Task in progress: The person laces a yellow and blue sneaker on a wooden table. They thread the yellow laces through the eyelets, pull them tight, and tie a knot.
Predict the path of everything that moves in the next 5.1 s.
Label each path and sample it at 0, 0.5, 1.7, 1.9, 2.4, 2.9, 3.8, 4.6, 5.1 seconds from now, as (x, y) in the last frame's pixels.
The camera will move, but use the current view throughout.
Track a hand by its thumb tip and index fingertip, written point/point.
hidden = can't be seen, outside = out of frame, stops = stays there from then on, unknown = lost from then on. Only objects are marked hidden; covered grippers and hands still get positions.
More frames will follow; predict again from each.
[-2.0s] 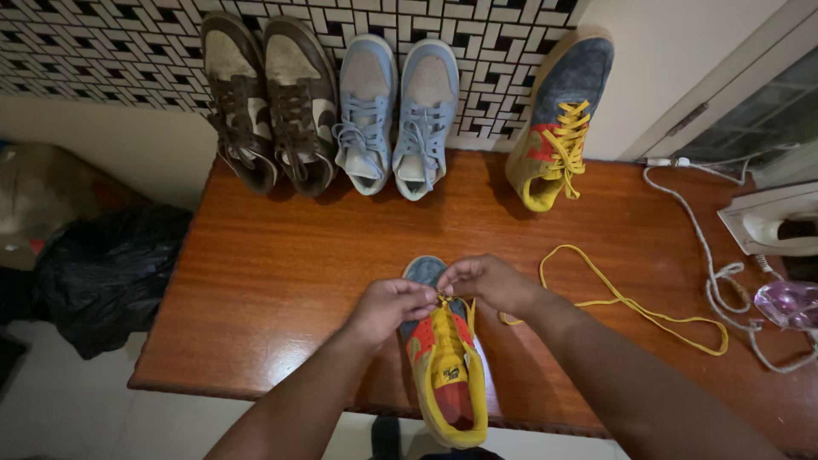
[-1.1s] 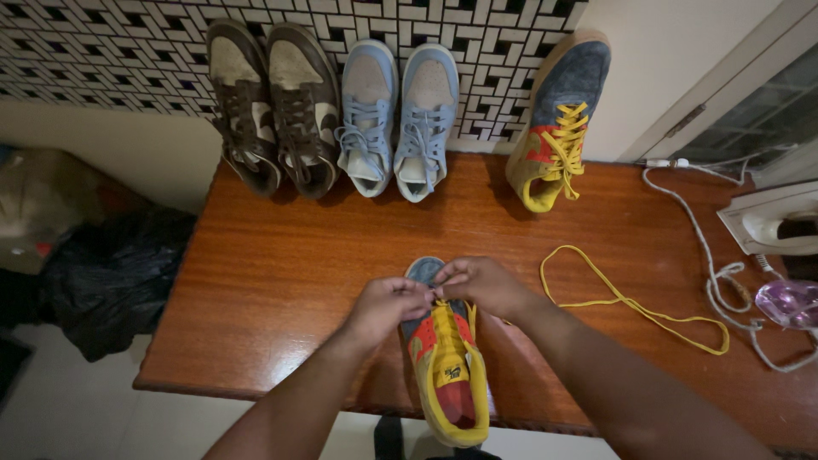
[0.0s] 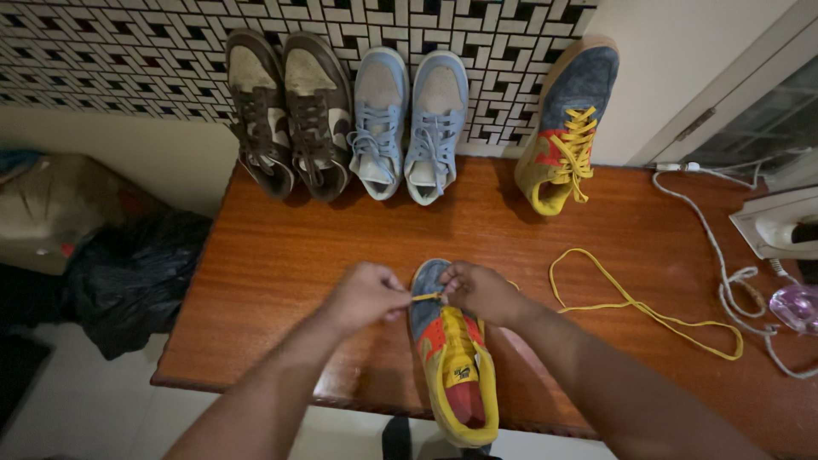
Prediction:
left hand: (406, 299)/(400, 302) (428, 305)/(421, 298) (422, 298)/(423, 299) (425, 299)/(426, 299) (430, 299)/(429, 299) (413, 286)/(413, 286) (360, 249)/(366, 260) (322, 224)/(327, 233) (336, 200)/(341, 210)
right hand: (447, 298)/(442, 285) (443, 299)/(438, 300) (435, 313)/(435, 302) (435, 312)/(434, 298) (444, 313)/(444, 298) (472, 317)/(470, 301) (403, 274)/(408, 247) (451, 288)/(453, 277) (450, 296)/(450, 285)

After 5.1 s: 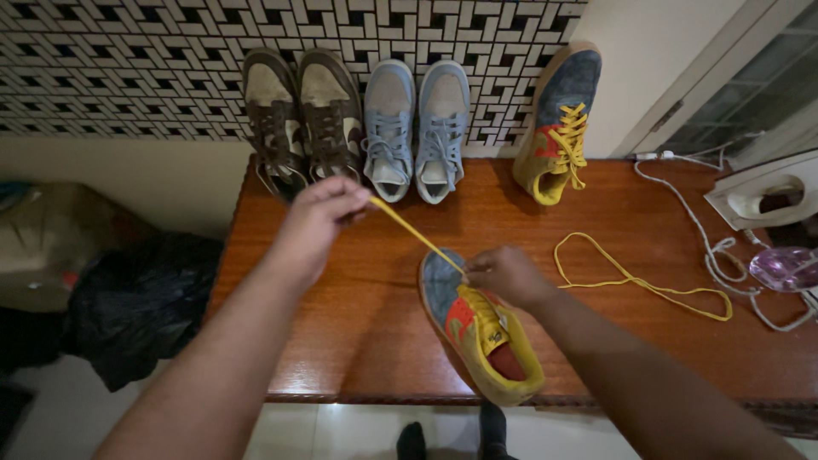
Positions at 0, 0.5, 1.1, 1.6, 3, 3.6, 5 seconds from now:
yellow, red and blue sneaker: (481, 330) (480, 327) (477, 327) (482, 325) (478, 321) (487, 323) (503, 325)
left hand: (365, 191)/(370, 200) (317, 216)/(322, 224) (338, 201)/(342, 209) (429, 216)/(428, 224) (445, 296)/(445, 294) (449, 296)/(454, 292) (482, 318)/(470, 308)
right hand: (465, 281)/(464, 272) (471, 282)/(469, 276) (471, 287)/(469, 273) (445, 222)/(428, 217) (492, 224)/(487, 226) (472, 285)/(475, 286) (479, 299)/(476, 295)

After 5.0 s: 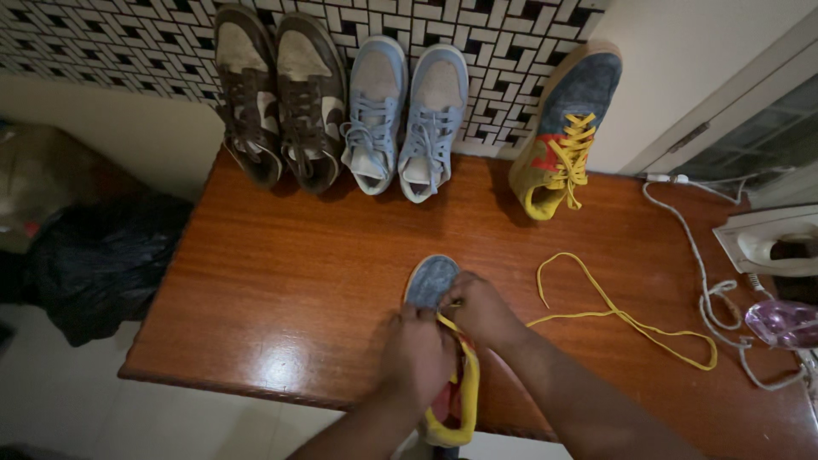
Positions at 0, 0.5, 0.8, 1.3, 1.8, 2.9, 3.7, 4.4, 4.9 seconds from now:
yellow, red and blue sneaker: (458, 356) (451, 360) (440, 354) (433, 357) (435, 360) (438, 357) (438, 355) stops
left hand: (443, 337)/(432, 324) (433, 311)/(430, 314) (416, 304)/(421, 304) (413, 304)/(417, 301) (420, 304)/(420, 300) (422, 306)/(422, 305) (418, 313)/(419, 310) (418, 293)/(420, 295) (419, 292)/(416, 291)
right hand: (445, 313)/(443, 308) (452, 310)/(444, 306) (442, 313)/(441, 309) (434, 302)/(436, 303) (437, 308)/(442, 307) (435, 311)/(441, 314) (437, 312)/(441, 314) (451, 296)/(433, 295) (448, 297)/(441, 289)

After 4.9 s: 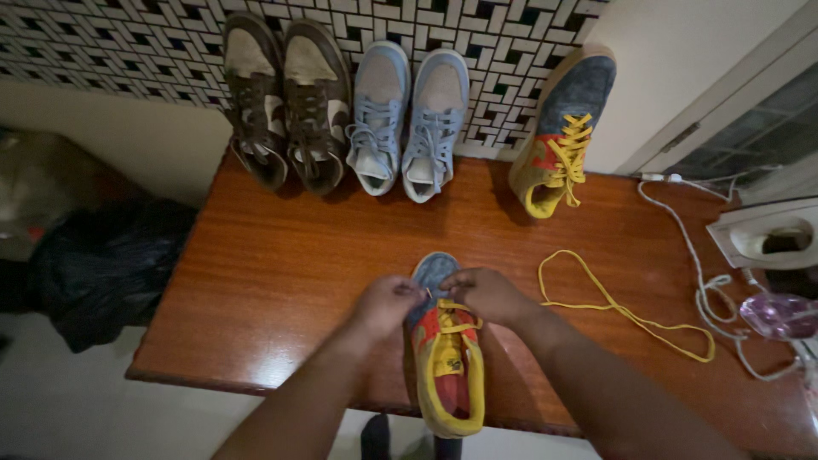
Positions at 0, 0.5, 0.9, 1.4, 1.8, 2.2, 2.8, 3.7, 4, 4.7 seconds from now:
left hand: (422, 292)/(418, 291) (423, 289)/(425, 298) (347, 258)/(349, 263) (263, 273)/(253, 277) (412, 308)/(413, 294) (406, 305)/(405, 303) (413, 301)/(417, 307) (399, 300)/(397, 305) (431, 302)/(424, 286) (438, 306)/(442, 297)
right hand: (451, 296)/(444, 289) (436, 313)/(438, 306) (444, 312)/(441, 308) (445, 303)/(442, 286) (449, 319)/(448, 279) (451, 318)/(449, 300) (450, 303)/(448, 309) (445, 306)/(456, 302) (442, 307)/(455, 304) (455, 300)/(451, 300)

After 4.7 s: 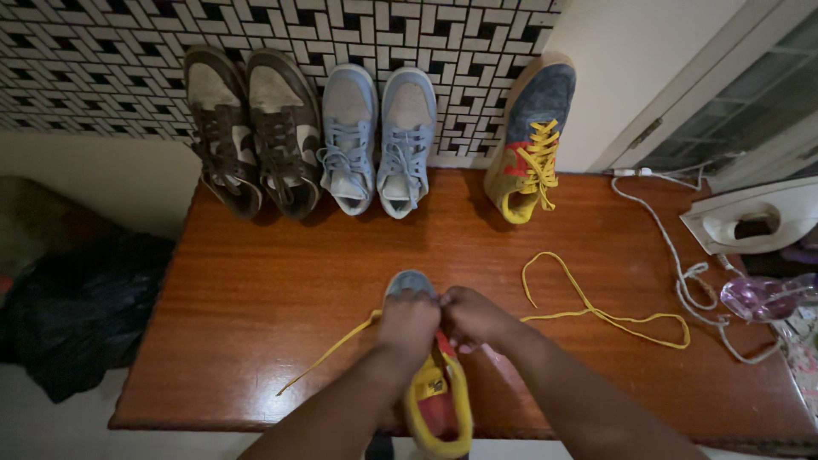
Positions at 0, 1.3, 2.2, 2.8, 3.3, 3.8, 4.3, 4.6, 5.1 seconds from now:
left hand: (425, 321)/(429, 311) (405, 314)/(406, 317) (403, 316)/(409, 321) (401, 315)/(403, 320) (408, 317)/(409, 321) (399, 320)/(399, 323) (396, 321)/(397, 322) (393, 323)/(395, 324) (410, 317)/(411, 310)
right hand: (442, 313)/(438, 314) (424, 321)/(429, 304) (433, 319)/(422, 312) (430, 327)/(426, 315) (429, 327)/(422, 320) (423, 326)/(421, 317) (418, 328)/(417, 319) (417, 328)/(416, 319) (436, 312)/(440, 307)

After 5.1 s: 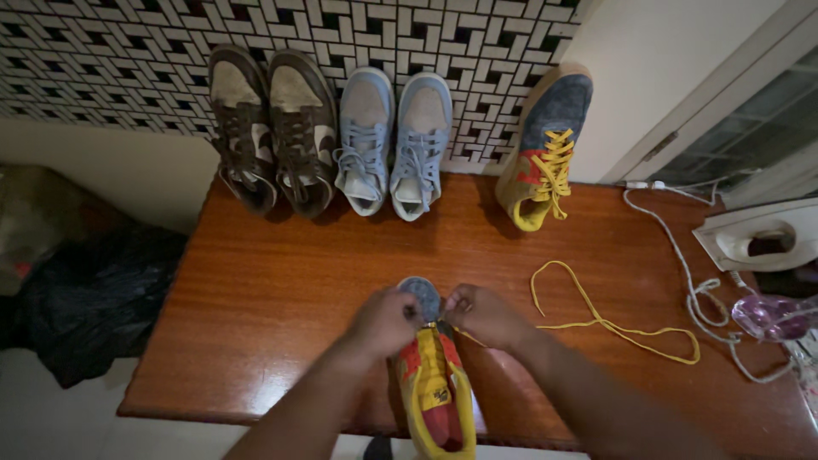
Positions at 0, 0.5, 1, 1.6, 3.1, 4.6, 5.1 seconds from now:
yellow shoelace: (598, 321) (599, 320) (597, 320) (596, 320) (562, 322) (546, 319) (544, 316)
left hand: (417, 321)/(418, 314) (425, 327)/(423, 320) (425, 335)/(427, 319) (437, 341)/(432, 331) (418, 332)/(409, 331) (417, 324)/(421, 318) (417, 326)/(422, 317)
right hand: (443, 317)/(447, 313) (445, 339)/(450, 322) (450, 338)/(453, 325) (451, 335)/(460, 327) (448, 332)/(460, 333) (445, 332)/(439, 297) (447, 314)/(443, 318)

